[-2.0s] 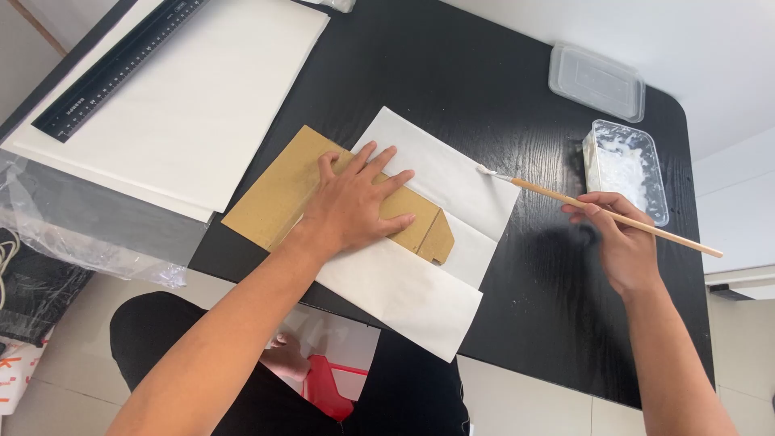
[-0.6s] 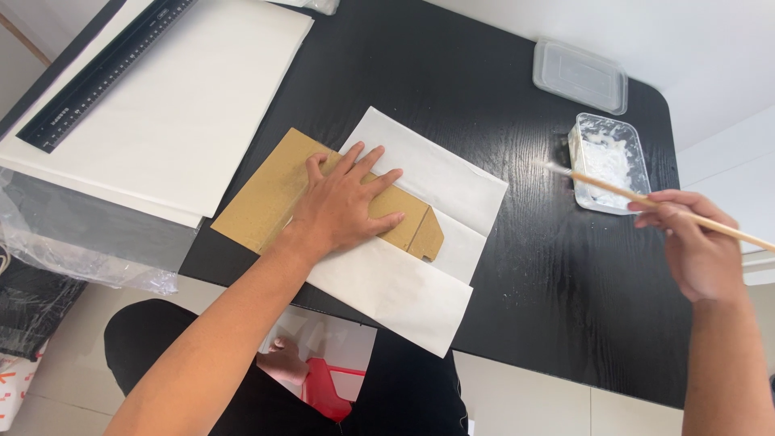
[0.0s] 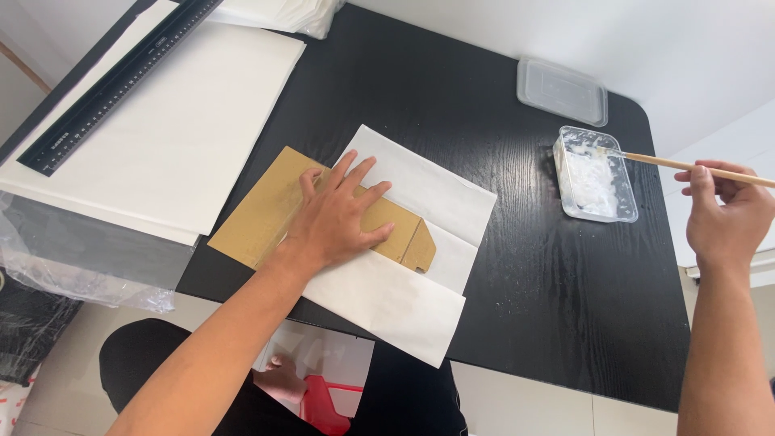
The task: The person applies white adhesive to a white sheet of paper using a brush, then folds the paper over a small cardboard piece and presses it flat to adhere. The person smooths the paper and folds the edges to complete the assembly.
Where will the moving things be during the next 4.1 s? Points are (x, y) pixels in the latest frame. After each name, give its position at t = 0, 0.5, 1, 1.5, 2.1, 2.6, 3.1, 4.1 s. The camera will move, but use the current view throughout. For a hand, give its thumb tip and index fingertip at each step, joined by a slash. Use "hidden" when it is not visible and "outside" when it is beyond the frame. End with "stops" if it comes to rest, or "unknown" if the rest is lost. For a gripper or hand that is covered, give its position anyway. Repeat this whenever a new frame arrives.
long wooden glue brush: (712, 172) (711, 165) (687, 133) (536, 139) (474, 132) (469, 133) (477, 141) (502, 158)
left hand: (389, 225)/(386, 190) (387, 216)/(367, 207) (387, 222)/(381, 195) (389, 222)/(383, 191) stops
right hand: (699, 163)/(695, 167) (677, 160)/(673, 167) (718, 132)/(717, 141) (515, 123)/(522, 140) (450, 114)/(453, 128) (441, 117)/(446, 130) (449, 124)/(455, 138) (471, 145)/(479, 154)

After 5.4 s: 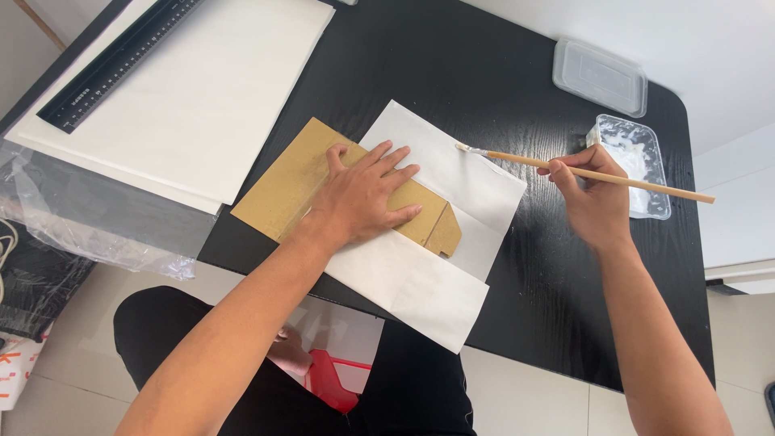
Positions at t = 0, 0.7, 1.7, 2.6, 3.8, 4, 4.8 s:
long wooden glue brush: (586, 173) (610, 186) (737, 162) (663, 189) (557, 127) (540, 120) (558, 144)
right hand: (548, 161)/(555, 164) (571, 176)/(579, 182) (763, 151)/(741, 161) (644, 169)/(630, 185) (527, 104)/(510, 120) (509, 97)/(495, 113) (528, 122)/(514, 134)

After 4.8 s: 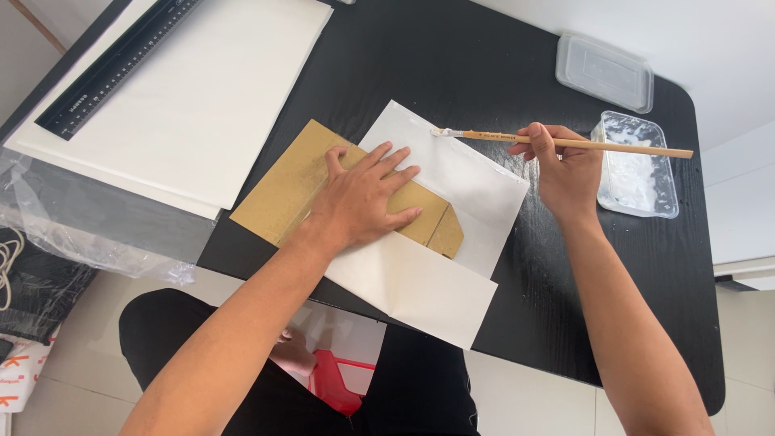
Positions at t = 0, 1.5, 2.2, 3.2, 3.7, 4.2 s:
long wooden glue brush: (562, 143) (604, 193) (652, 210) (633, 217) (658, 155) (537, 96)
left hand: (425, 207)/(416, 174) (424, 205)/(418, 172) (426, 206)/(416, 173) (421, 203)/(406, 182) (416, 205)/(399, 184) (417, 204)/(412, 170)
right hand: (531, 121)/(517, 133) (567, 175)/(560, 173) (633, 196)/(628, 185) (624, 207)/(616, 198) (623, 142)/(617, 146) (494, 92)/(496, 91)

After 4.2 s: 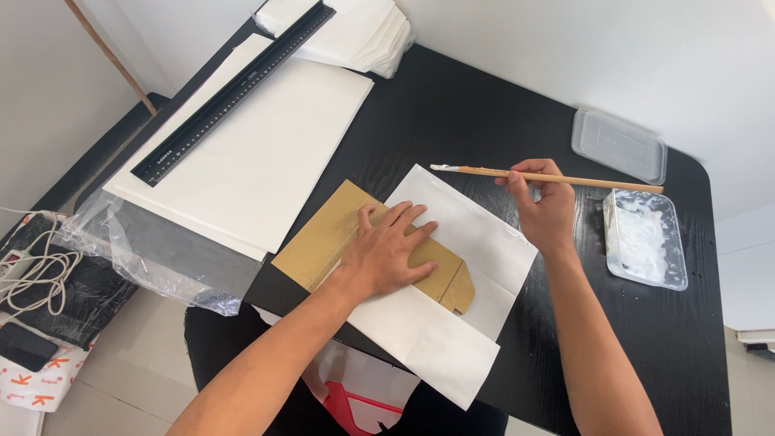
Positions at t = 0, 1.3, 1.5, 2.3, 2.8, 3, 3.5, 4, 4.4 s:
long wooden glue brush: (546, 178) (533, 179) (518, 181) (538, 175) (532, 176) (525, 178) (533, 176) (527, 176) (535, 178)
right hand: (509, 171)/(511, 170) (497, 171)/(494, 171) (484, 177)/(482, 174) (500, 166)/(497, 165) (493, 169)/(491, 171) (487, 169)/(486, 171) (495, 167)/(493, 170) (490, 169)/(488, 168) (496, 172)/(492, 173)

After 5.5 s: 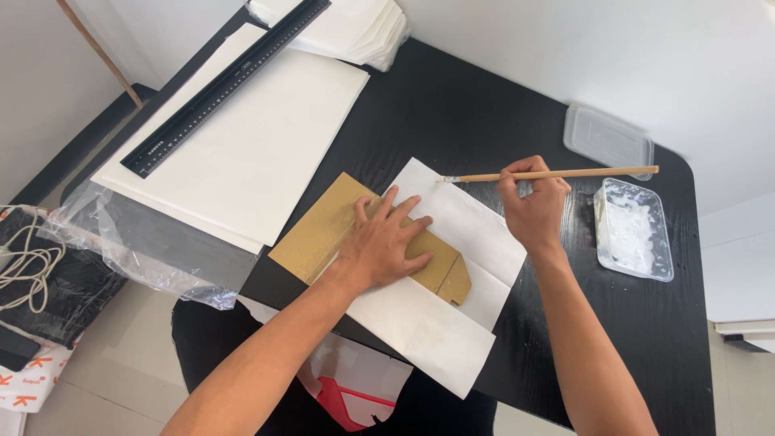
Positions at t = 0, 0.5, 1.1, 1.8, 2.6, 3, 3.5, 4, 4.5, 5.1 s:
long wooden glue brush: (547, 174) (541, 173) (520, 173) (555, 178) (569, 182) (563, 180) (556, 177) (557, 173) (525, 170) (539, 181)
right hand: (509, 174)/(504, 172) (502, 170)/(496, 168) (485, 167)/(480, 166) (517, 168)/(510, 169) (531, 165)/(525, 166) (525, 163)/(518, 168) (511, 165)/(508, 160) (516, 160)/(512, 159) (484, 163)/(482, 165) (501, 176)/(497, 178)

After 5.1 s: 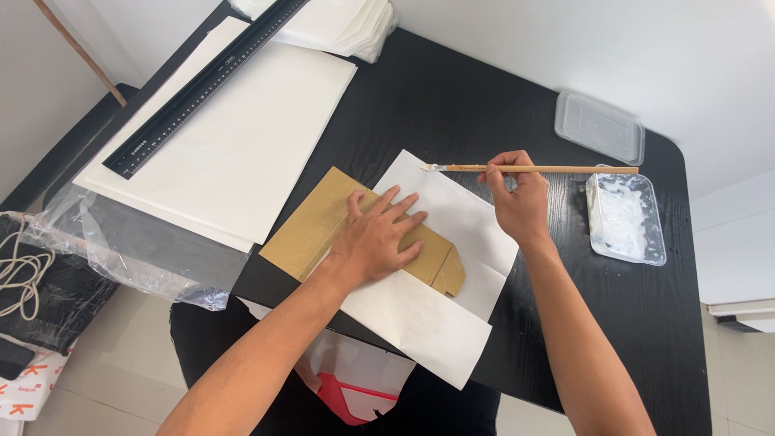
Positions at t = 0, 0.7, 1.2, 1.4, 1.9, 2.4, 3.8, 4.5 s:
long wooden glue brush: (530, 168) (542, 169) (549, 169) (538, 168) (540, 167) (544, 170) (550, 163) (561, 162)
right hand: (492, 165)/(488, 167) (501, 167)/(497, 168) (507, 164)/(501, 163) (498, 161)/(494, 161) (499, 164)/(494, 165) (500, 171)/(497, 169) (506, 169)/(502, 170) (516, 165)/(510, 167)

